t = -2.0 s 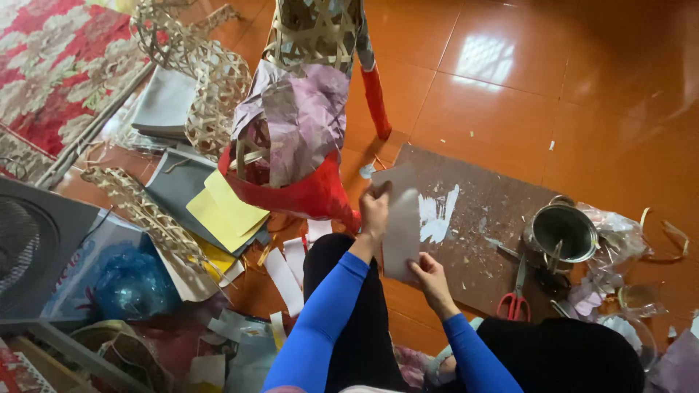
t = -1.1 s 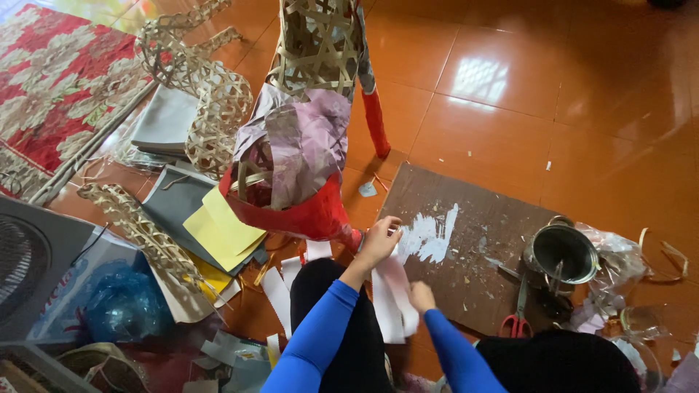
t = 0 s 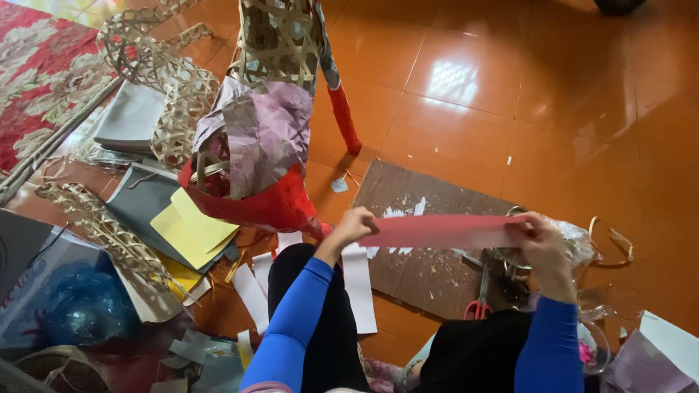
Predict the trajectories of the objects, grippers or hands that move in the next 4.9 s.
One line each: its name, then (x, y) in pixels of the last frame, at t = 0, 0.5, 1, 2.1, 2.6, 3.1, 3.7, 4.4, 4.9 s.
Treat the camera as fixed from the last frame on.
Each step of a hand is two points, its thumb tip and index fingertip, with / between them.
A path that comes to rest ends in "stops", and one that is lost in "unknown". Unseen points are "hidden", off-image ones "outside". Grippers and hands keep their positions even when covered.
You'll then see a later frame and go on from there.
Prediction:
red paper strip with white back: (446, 231) (454, 226) (473, 235) (406, 259) (408, 259) (404, 261) (403, 265) (401, 269) (399, 255)
left hand: (370, 236)/(378, 228) (363, 210)/(369, 207) (365, 241)/(376, 237) (423, 245)/(427, 243) (425, 242)/(427, 243) (423, 241)/(422, 246) (425, 237)/(420, 247) (431, 242)/(425, 251) (422, 227)/(419, 237)
right hand: (507, 228)/(509, 220) (542, 246)/(539, 229) (570, 240)/(569, 231) (450, 222)/(444, 208) (417, 220)/(424, 223) (417, 218)/(418, 219) (419, 215)/(421, 220) (423, 206)/(430, 211) (453, 202)/(447, 201)

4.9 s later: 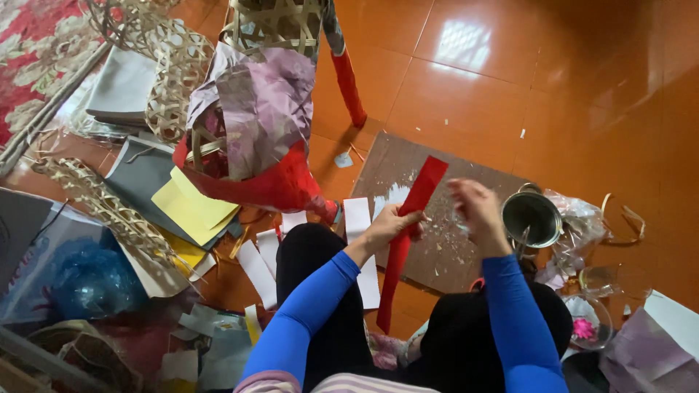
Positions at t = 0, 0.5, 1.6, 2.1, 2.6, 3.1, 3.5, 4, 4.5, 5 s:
red paper strip with white back: (402, 240) (421, 221) (471, 180) (497, 173) (466, 184) (460, 201) (465, 211) (459, 222) (420, 242) (420, 242)
left hand: (427, 211)/(423, 221) (430, 222)/(429, 228) (425, 223)/(429, 226) (413, 231)/(416, 237) (435, 217)/(438, 227) (424, 226)/(424, 243) (422, 229)/(423, 247) (416, 249)/(420, 253) (428, 233)/(434, 238) (429, 235)/(428, 246)
right hand: (460, 185)/(454, 183) (413, 205)/(417, 205) (429, 193)/(436, 198) (440, 193)/(450, 200) (416, 205)/(420, 203) (464, 176)/(474, 177) (520, 173)/(533, 175) (523, 172)/(528, 181) (455, 190)/(458, 186) (456, 189)/(463, 197)

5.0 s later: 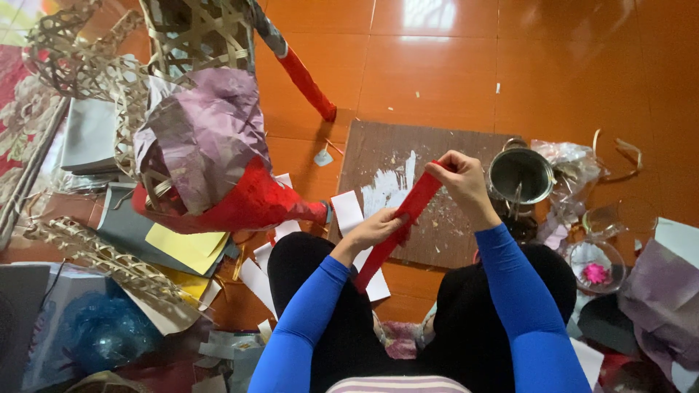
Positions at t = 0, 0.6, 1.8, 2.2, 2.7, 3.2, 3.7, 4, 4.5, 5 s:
red paper strip with white back: (400, 224) (389, 239) (394, 227) (399, 219) (419, 184) (425, 170) (437, 166) (438, 186) (417, 169) (348, 173)
left hand: (408, 214)/(410, 225) (410, 200)/(416, 196) (407, 193)/(412, 208) (408, 198)/(413, 211) (406, 210)/(413, 203) (400, 204)/(408, 196) (393, 212)/(399, 214) (391, 220)/(394, 229) (338, 163)/(339, 157) (363, 176)/(365, 169)
right hand: (422, 165)/(431, 171) (406, 174)/(411, 178) (411, 174)/(414, 171) (405, 180)/(408, 179) (407, 170)/(414, 171) (398, 188)/(407, 183) (405, 176)/(412, 178) (455, 150)/(463, 152) (495, 163)/(503, 160) (470, 257)/(480, 239)

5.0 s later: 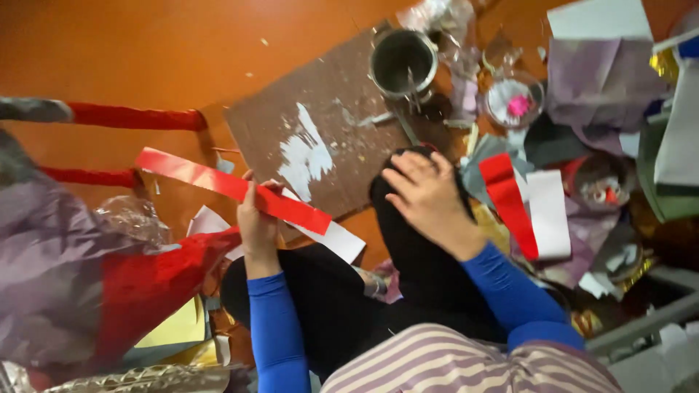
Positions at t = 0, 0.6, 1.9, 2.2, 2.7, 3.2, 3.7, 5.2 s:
red paper strip with white back: (234, 189) (243, 204) (226, 177) (229, 178) (223, 184) (223, 184) (238, 177) (302, 202)
red-handled scissors: (403, 154) (412, 143) (336, 245) (311, 242) (312, 240) (311, 240) (313, 233) (318, 214)
left hand: (248, 182)/(249, 171) (240, 195)/(246, 193) (205, 174)/(218, 159) (208, 168)/(235, 181) (208, 176)/(234, 190) (204, 180)/(230, 190) (220, 173)/(245, 179) (259, 164)/(267, 164)
right hand: (385, 193)/(383, 172) (422, 167)/(424, 150) (349, 231)/(325, 254) (321, 241)/(304, 251) (315, 248)/(305, 247) (318, 244)/(312, 253) (314, 232)/(309, 243) (314, 212)/(306, 222)

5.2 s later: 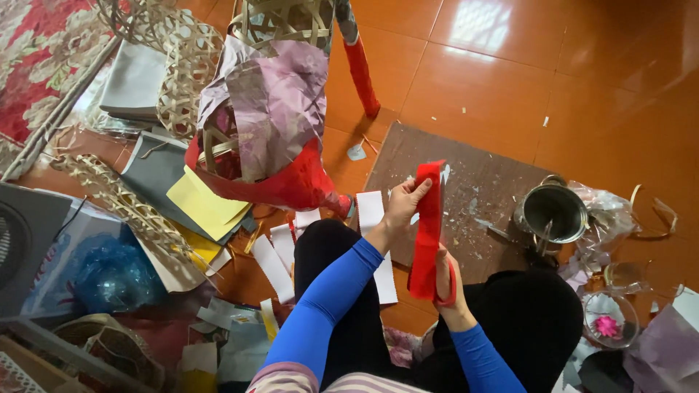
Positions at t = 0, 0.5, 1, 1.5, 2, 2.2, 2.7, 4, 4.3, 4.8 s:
left hand: (432, 179)/(431, 184) (434, 184)/(434, 187) (443, 209)/(440, 210) (428, 183)/(425, 174) (438, 198)/(437, 188) (441, 202)/(441, 191) (427, 178)/(425, 172) (422, 182)/(428, 183) (423, 182)/(430, 184) (428, 186)/(434, 188)
right hand: (447, 245)/(421, 245) (459, 245)/(427, 245) (463, 244)/(431, 238) (434, 272)/(424, 236) (459, 245)/(422, 236) (459, 245)/(433, 241) (445, 242)/(421, 258) (435, 245)/(411, 236) (438, 243)/(418, 250) (441, 239)/(424, 253)

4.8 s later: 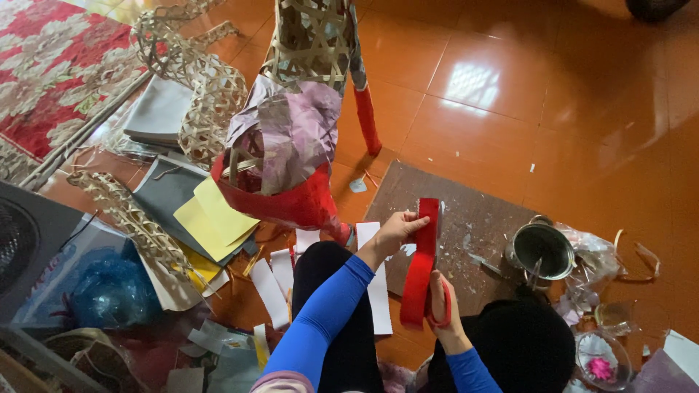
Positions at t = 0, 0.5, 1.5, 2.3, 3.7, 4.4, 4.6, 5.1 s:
red paper strip with white back: (422, 262) (413, 260) (427, 233) (392, 214) (391, 235) (394, 244) stops
red-handled scissors: (436, 269) (485, 237) (542, 243) (416, 269) (410, 269) stops
left hand: (426, 221)/(431, 223) (417, 227)/(434, 211) (428, 245)/(438, 249) (379, 182)/(397, 182) (374, 184)/(397, 189) stops
right hand: (438, 271)/(420, 284) (473, 265)/(471, 239) (551, 241)/(529, 237) (412, 293)/(411, 278) (405, 281)/(401, 278) stops

